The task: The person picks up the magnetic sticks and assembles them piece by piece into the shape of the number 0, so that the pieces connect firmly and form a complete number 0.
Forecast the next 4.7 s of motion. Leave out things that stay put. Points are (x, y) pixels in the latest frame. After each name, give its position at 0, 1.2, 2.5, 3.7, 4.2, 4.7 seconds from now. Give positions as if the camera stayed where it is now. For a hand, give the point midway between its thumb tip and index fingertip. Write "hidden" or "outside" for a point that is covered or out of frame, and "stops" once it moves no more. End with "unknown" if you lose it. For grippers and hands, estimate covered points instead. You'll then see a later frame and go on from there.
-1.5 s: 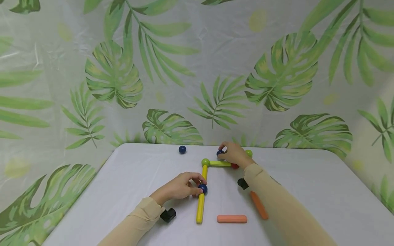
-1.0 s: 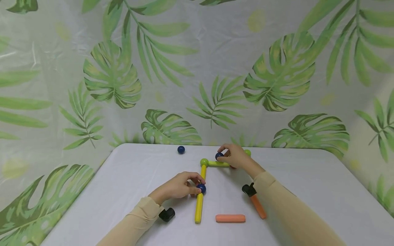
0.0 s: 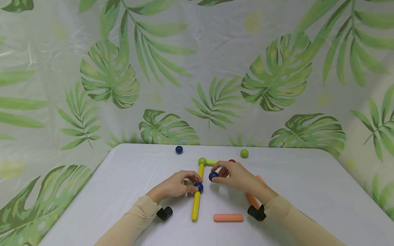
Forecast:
dark blue magnetic ball: (214, 176) (207, 212) (201, 230) (198, 224) stops
right hand: (214, 175) (208, 211) (201, 229) (199, 224) (199, 224) (203, 223)

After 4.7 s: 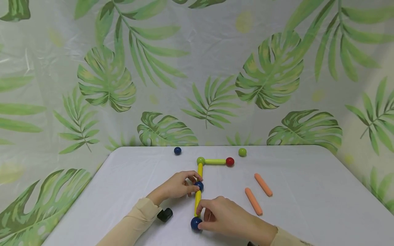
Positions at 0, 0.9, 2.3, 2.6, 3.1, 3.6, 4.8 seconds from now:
salmon orange magnetic stick: hidden (226, 216) (227, 216) (227, 220) (221, 226) (219, 227) (216, 226)
left hand: (203, 184) (205, 207) (202, 224) stops
right hand: (201, 221) (225, 209) (235, 218) (235, 221) (229, 226) (226, 226) (235, 199)

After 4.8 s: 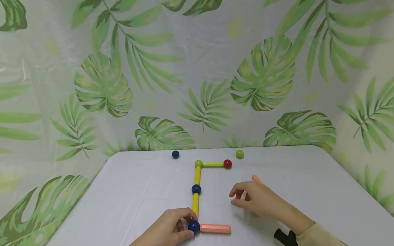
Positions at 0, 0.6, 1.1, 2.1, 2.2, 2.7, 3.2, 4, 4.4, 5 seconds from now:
lime green magnetic ball: (239, 154) (239, 154) (239, 154) (238, 154) (238, 153) (241, 163) (240, 187) (240, 219) (238, 223) (235, 224)
right hand: (232, 200) (243, 160) (242, 150) (238, 153) (238, 153) (240, 164) (240, 188) (241, 219) (238, 224) (236, 224)

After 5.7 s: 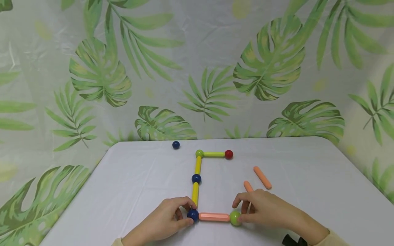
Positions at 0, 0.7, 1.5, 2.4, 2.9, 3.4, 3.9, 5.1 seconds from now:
salmon orange magnetic stick: (249, 188) (249, 188) (249, 188) (252, 194) (251, 193) (246, 194) (240, 195) (236, 195)
left hand: (199, 215) (205, 210) (232, 213) stops
right hand: (238, 215) (252, 191) (254, 188) (251, 192) (250, 191) (245, 190) (240, 192) (236, 193)

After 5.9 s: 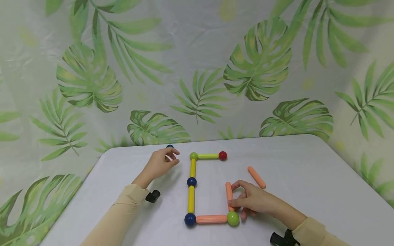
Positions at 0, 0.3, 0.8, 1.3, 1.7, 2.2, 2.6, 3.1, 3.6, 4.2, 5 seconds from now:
dark blue magnetic ball: (170, 148) (170, 148) (170, 149) (170, 148) (170, 148) (176, 143) (189, 142) (206, 151) (217, 163) (222, 171) (227, 178)
left hand: (182, 158) (173, 147) (173, 144) (174, 146) (175, 147) (181, 143) (194, 142) (210, 152) (221, 164) (226, 172) (229, 178)

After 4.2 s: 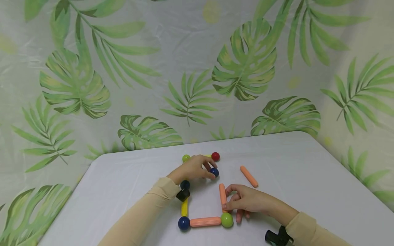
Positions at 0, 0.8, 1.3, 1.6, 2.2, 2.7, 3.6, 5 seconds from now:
dark blue magnetic ball: (214, 172) (219, 178) (220, 180) stops
left hand: (218, 172) (222, 178) (222, 181) (223, 181) (223, 181) (223, 180) (203, 158) (193, 159)
right hand: (225, 201) (225, 203) (225, 203) (226, 203) (226, 203) (229, 201) (250, 177) (244, 173)

